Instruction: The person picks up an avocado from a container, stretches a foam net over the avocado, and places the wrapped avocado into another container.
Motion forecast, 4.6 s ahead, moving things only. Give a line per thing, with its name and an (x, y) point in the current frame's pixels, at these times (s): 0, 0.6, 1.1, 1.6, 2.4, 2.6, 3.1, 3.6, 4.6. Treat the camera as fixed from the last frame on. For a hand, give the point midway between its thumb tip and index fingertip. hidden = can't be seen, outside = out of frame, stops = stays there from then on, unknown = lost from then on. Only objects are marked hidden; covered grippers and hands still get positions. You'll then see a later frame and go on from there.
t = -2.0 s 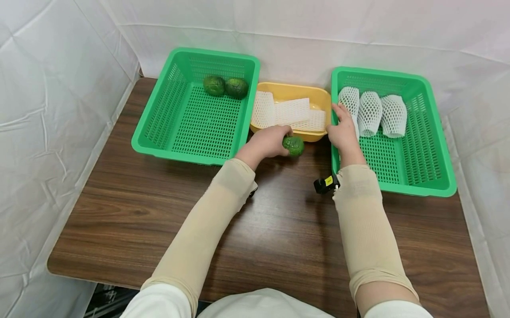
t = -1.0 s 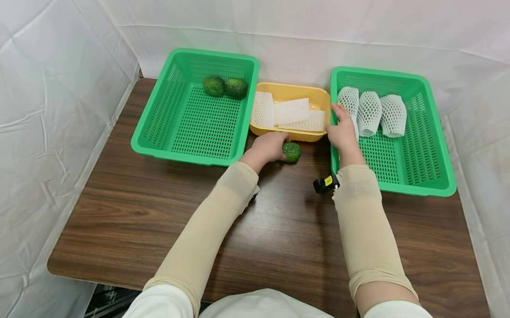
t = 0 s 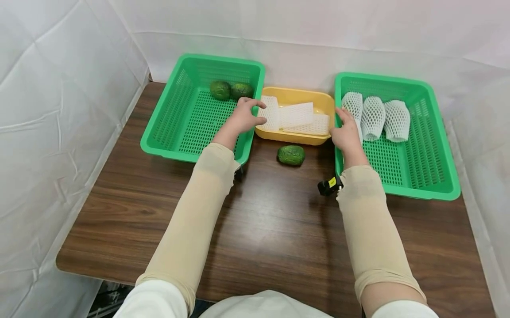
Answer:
left hand: (268, 115) (264, 117) (264, 117) (264, 116) (279, 104) (289, 108) stops
right hand: (335, 119) (305, 111) (307, 119) (316, 106) (324, 92) (317, 90) (298, 108) (303, 109) (304, 107)

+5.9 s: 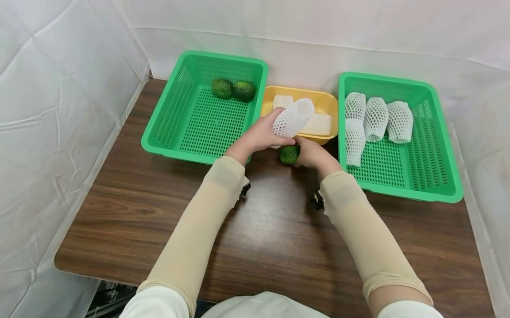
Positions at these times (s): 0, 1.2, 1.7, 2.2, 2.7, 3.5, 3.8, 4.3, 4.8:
green avocado: (291, 155) (316, 86) (310, 96) (296, 104) (292, 109) (288, 109) (285, 110) (282, 110) (280, 110)
white foam net sleeve: (292, 120) (286, 115) (287, 115) (287, 114) (287, 114) (285, 113) (283, 112) stops
left hand: (294, 128) (291, 122) (291, 122) (291, 121) (291, 120) (290, 115) stops
right hand: (294, 151) (329, 86) (317, 90) (308, 96) (308, 101) (305, 99) (301, 101) (299, 104) (295, 106)

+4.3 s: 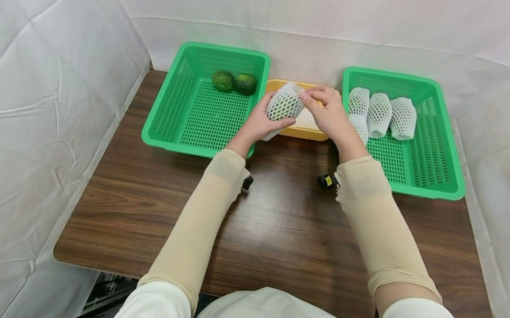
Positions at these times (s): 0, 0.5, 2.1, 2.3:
green avocado: (284, 105) (282, 106) (330, 97) hidden
white foam net sleeve: (283, 107) (281, 107) (330, 102) hidden
right hand: (301, 99) (298, 101) (332, 93) unknown

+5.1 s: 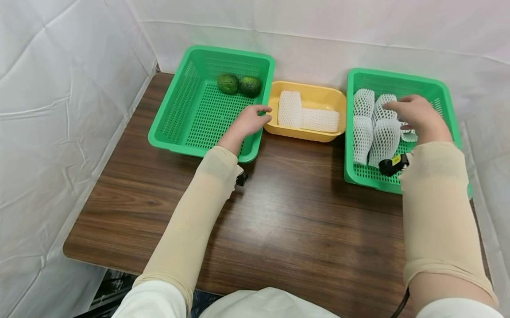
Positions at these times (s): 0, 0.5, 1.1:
left hand: (274, 114) (274, 114) (242, 74)
right hand: (390, 102) (350, 104) (348, 112)

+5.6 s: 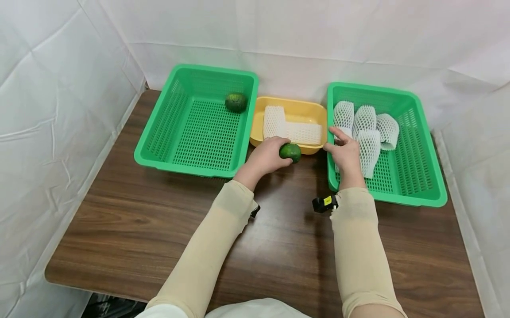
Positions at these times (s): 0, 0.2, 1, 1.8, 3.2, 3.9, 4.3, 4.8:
green avocado: (290, 153) (288, 158) (286, 166) stops
white foam net sleeve: (274, 122) (274, 122) (274, 122) (274, 122) (274, 122) (274, 122) (275, 120) (272, 100)
left hand: (293, 151) (291, 156) (288, 165) (291, 166) (262, 122) (252, 124) (252, 125) (264, 105)
right hand: (327, 137) (327, 137) (327, 137) (327, 137) (288, 130) (283, 134) (287, 129) (287, 119)

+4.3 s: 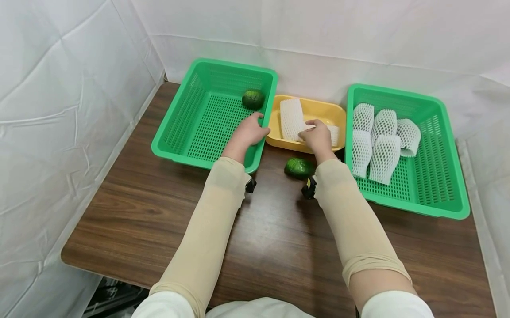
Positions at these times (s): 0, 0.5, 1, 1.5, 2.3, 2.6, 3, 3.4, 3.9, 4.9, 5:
green avocado: (300, 168) (300, 168) (300, 168) (300, 168) (300, 168) (300, 168) (300, 168) (297, 164) (302, 151) (327, 100) (327, 100)
white foam net sleeve: (292, 119) (292, 99) (300, 110) (303, 111) (295, 117) (287, 116) (283, 112) (283, 117) (283, 119) (300, 132) (300, 132)
left hand: (269, 123) (282, 103) (298, 115) (288, 116) (298, 114) (293, 114) (287, 111) (289, 112) (289, 114) (308, 132) (309, 132)
right hand: (303, 129) (305, 119) (307, 113) (324, 113) (305, 121) (305, 134) (296, 155) (293, 163) (295, 148) (328, 95) (327, 96)

